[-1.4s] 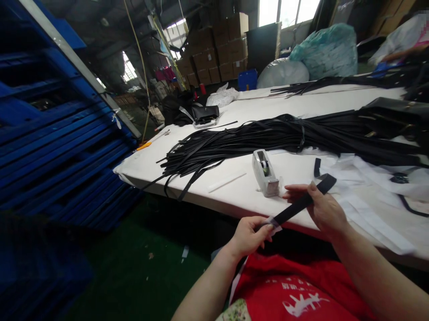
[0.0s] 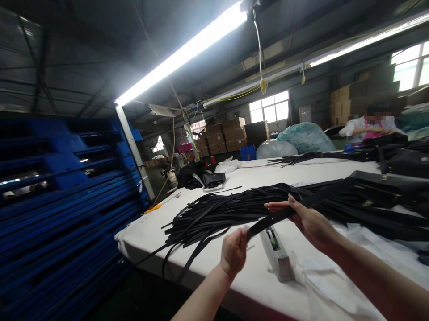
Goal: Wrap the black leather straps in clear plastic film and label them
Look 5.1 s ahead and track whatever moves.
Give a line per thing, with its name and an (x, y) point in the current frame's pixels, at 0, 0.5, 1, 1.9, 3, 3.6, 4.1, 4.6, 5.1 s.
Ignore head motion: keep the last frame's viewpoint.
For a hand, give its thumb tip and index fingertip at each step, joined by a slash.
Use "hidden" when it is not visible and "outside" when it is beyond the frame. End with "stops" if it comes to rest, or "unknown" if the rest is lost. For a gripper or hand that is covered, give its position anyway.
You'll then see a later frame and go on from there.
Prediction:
black leather strap: (267, 222) (348, 206) (349, 213) (320, 269) outside (283, 320) (307, 294) (302, 319) outside
clear plastic sleeve: (247, 235) (316, 265) (342, 251) (322, 286) outside (283, 320) (307, 294) (302, 319) outside
left hand: (245, 232)/(249, 243) (325, 211)/(333, 232) (339, 203)/(344, 223) (319, 217)/(319, 231) outside (278, 272)/(280, 272) unknown
right hand: (288, 197)/(269, 205) (348, 168)/(329, 185) (359, 161)/(327, 176) (319, 227)/(297, 219) outside/(316, 309) outside (322, 319)/(307, 287) outside outside/(294, 307)

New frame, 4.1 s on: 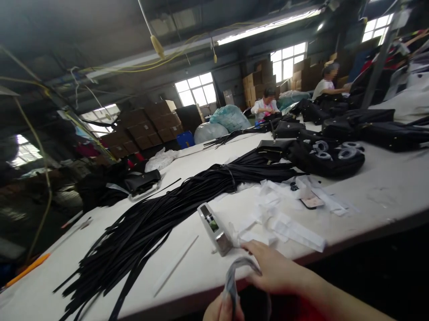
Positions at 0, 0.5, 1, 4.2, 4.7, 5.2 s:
black leather strap: (237, 266) (232, 302) (245, 308) (239, 304) (222, 320) (212, 300)
clear plastic sleeve: (237, 266) (232, 302) (245, 308) (238, 300) (222, 320) (212, 300)
right hand: (248, 281)/(237, 258) outside (247, 310)/(229, 286) unknown

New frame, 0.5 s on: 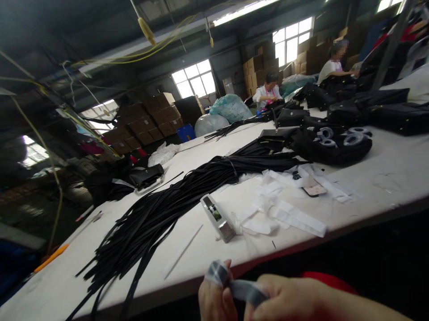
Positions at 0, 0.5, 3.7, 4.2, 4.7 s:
black leather strap: (235, 285) (247, 291) (242, 287) (226, 302) (216, 284)
clear plastic sleeve: (235, 285) (247, 291) (241, 284) (226, 302) (216, 284)
left hand: (235, 289)/(230, 270) (236, 266)/(253, 296) (233, 287)/(253, 320) (215, 284)/(241, 320) (204, 266)/(216, 265)
right hand: (254, 310)/outside (250, 292)/(232, 271) unknown

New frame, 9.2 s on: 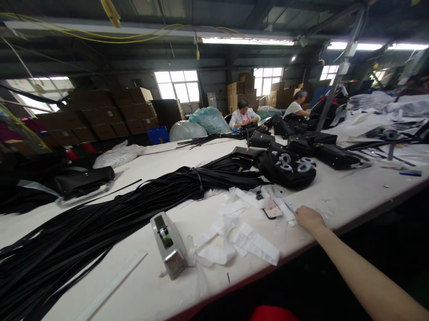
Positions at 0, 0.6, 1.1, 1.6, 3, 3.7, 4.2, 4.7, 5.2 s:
brown cardboard strip: hidden (283, 211) (262, 231) (262, 234) stops
right hand: (294, 216)/(298, 214) (293, 219)/(294, 223) (273, 235)/(275, 233) (273, 227)/(274, 228) outside outside outside outside outside

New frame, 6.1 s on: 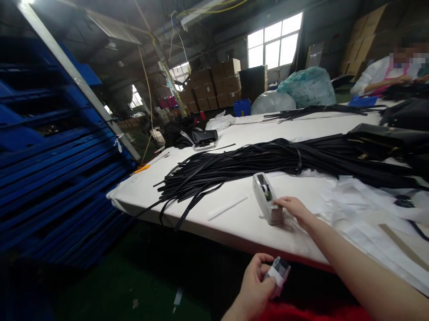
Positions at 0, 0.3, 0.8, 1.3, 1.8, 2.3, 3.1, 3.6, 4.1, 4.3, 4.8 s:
black leather strap: (278, 273) (284, 278) (283, 264) (281, 255) (281, 257) (286, 255) (281, 252) outside hidden hidden hidden
clear plastic sleeve: (278, 273) (284, 278) (283, 264) (281, 255) (281, 257) (286, 255) (281, 252) outside hidden hidden hidden
small white paper label: (275, 276) (282, 280) (282, 267) (281, 259) (282, 261) (283, 260) (279, 256) outside hidden hidden hidden
left hand: (281, 280)/(273, 263) (288, 284)/(280, 267) (291, 276)/(281, 256) (285, 264)/(279, 246) (282, 268)/(278, 245) (279, 249)/(280, 248) (284, 245)/(281, 242) unknown
right hand: (273, 200)/(273, 205) (274, 202)/(274, 206) (280, 214)/(281, 219) (291, 253)/(293, 264) (284, 263)/(295, 279) (279, 260)/(291, 280) (287, 250)/(287, 270) outside (362, 233)/(359, 232) (336, 254)/(331, 250) (349, 287)/(342, 288)

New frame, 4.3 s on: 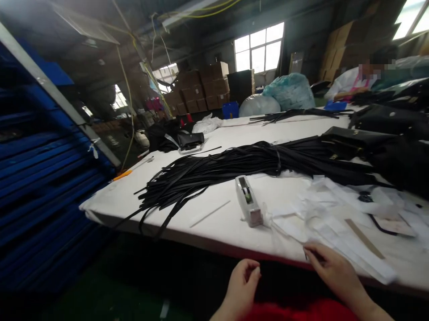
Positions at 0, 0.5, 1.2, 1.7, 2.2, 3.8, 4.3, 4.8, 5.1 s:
translucent white plastic sleeve: (290, 226) (290, 226) (301, 230) (298, 227) (309, 227) hidden (287, 279) (265, 293) (264, 295)
left hand: (259, 268)/(260, 269) (305, 239)/(303, 236) (304, 234)/(303, 237) (288, 208)/(288, 212) (287, 248)/(291, 257) (223, 221)/(218, 209) (238, 216)/(231, 201) (274, 276)/(273, 280) (277, 272)/(270, 277)
right hand: (307, 252)/(304, 248) (317, 284)/(311, 285) (351, 292)/(343, 289) (337, 277)/(331, 276) (344, 211)/(324, 206) unknown

